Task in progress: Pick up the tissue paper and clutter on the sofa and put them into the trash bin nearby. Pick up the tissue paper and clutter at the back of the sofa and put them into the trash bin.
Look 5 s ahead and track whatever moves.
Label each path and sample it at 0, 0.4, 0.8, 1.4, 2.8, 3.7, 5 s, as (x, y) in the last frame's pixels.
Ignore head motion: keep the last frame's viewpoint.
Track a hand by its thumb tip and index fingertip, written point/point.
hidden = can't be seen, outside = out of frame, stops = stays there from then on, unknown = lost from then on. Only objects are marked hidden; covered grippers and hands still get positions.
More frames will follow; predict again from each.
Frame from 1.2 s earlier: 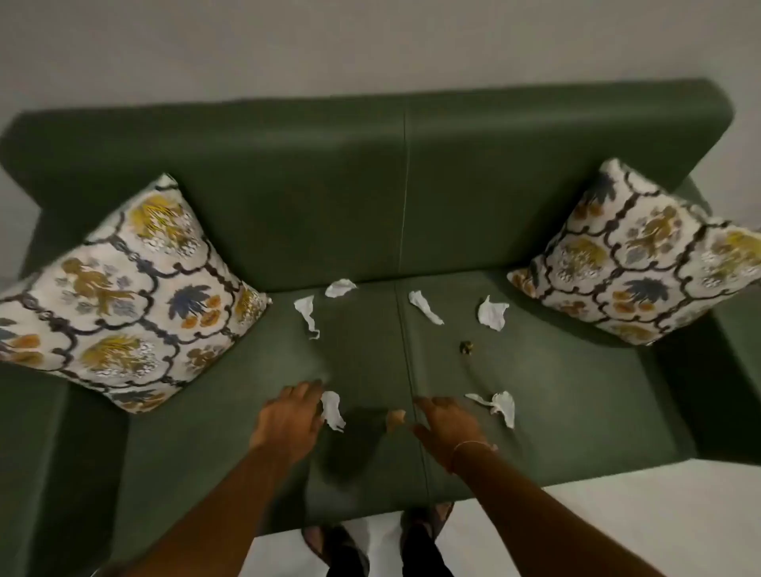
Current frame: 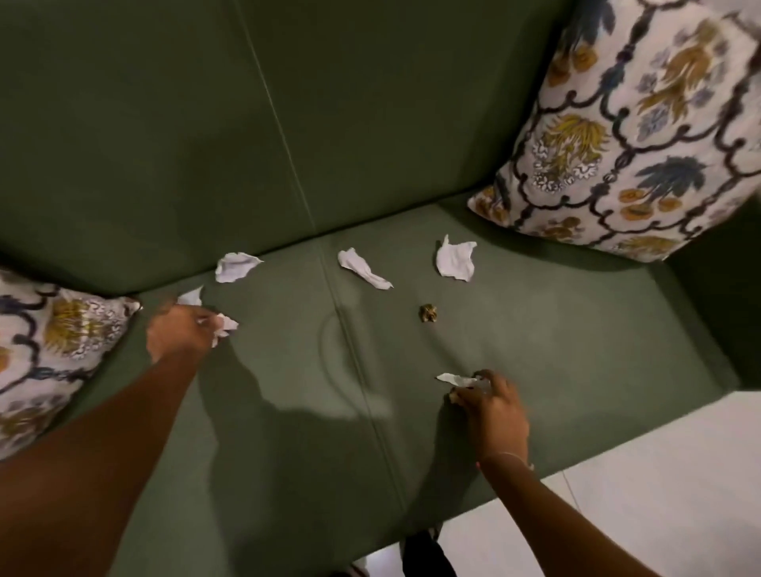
crumpled white tissue: (225, 326) (232, 363) (181, 516) hidden hidden hidden hidden
twisted white tissue: (190, 297) (195, 343) (116, 529) hidden hidden hidden hidden
white tissue with a tail: (461, 381) (455, 370) (319, 429) hidden hidden hidden hidden
tan scrap: (454, 397) (448, 392) (318, 455) hidden hidden hidden hidden
long white tissue strip: (363, 269) (363, 269) (363, 269) (363, 269) (363, 269) (363, 269) (266, 257)
wide white tissue: (455, 258) (455, 258) (455, 258) (455, 258) (455, 258) (455, 258) (387, 283)
left hand: (221, 323)/(214, 323) (219, 366)/(221, 355) (167, 522)/(172, 505) outside (152, 485)/(164, 452) (270, 289)/(279, 285) (261, 256)/(257, 263)
right hand: (455, 405)/(457, 392) (453, 399)/(450, 389) (310, 461)/(318, 455) outside (330, 442)/(319, 423) (441, 304)/(432, 297) (398, 293)/(390, 291)

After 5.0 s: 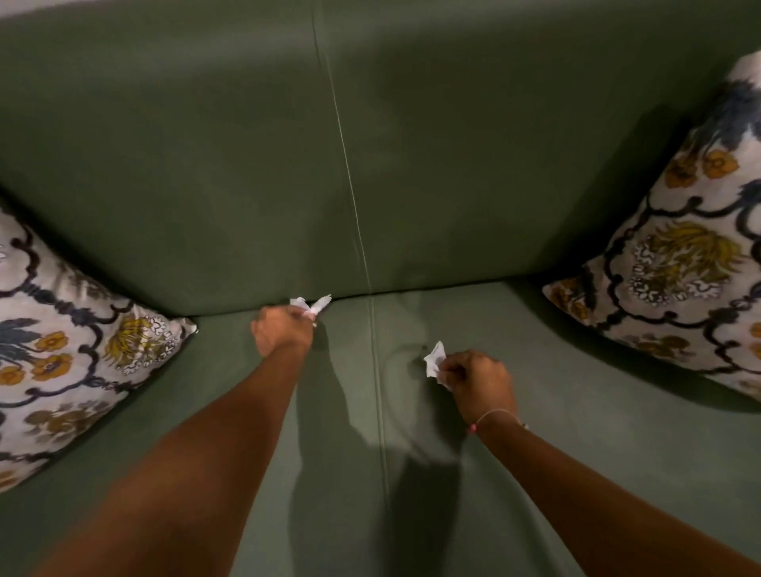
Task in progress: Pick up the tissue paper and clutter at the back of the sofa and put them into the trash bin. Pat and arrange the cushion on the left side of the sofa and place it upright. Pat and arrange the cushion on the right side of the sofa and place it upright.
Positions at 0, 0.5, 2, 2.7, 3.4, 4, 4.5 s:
small white tissue: (298, 305) (203, 432) hidden hidden hidden hidden hidden
long white tissue strip: (319, 306) (234, 398) hidden hidden hidden hidden hidden
wide white tissue: (435, 360) (324, 415) hidden hidden hidden hidden hidden
floral patterned cushion: (71, 345) (71, 345) (71, 345) outside (114, 298) (188, 319) (188, 319)
floral patterned cushion: (684, 244) (684, 244) (684, 244) (684, 244) (684, 244) outside outside
left hand: (314, 305)/(309, 310) (228, 418)/(222, 409) outside outside (30, 400)/(48, 376) (598, 280)/(574, 223) (658, 285)/(658, 233)
right hand: (445, 375)/(438, 370) (325, 432)/(325, 423) outside (51, 364)/(104, 296) (166, 349)/(252, 293) outside outside

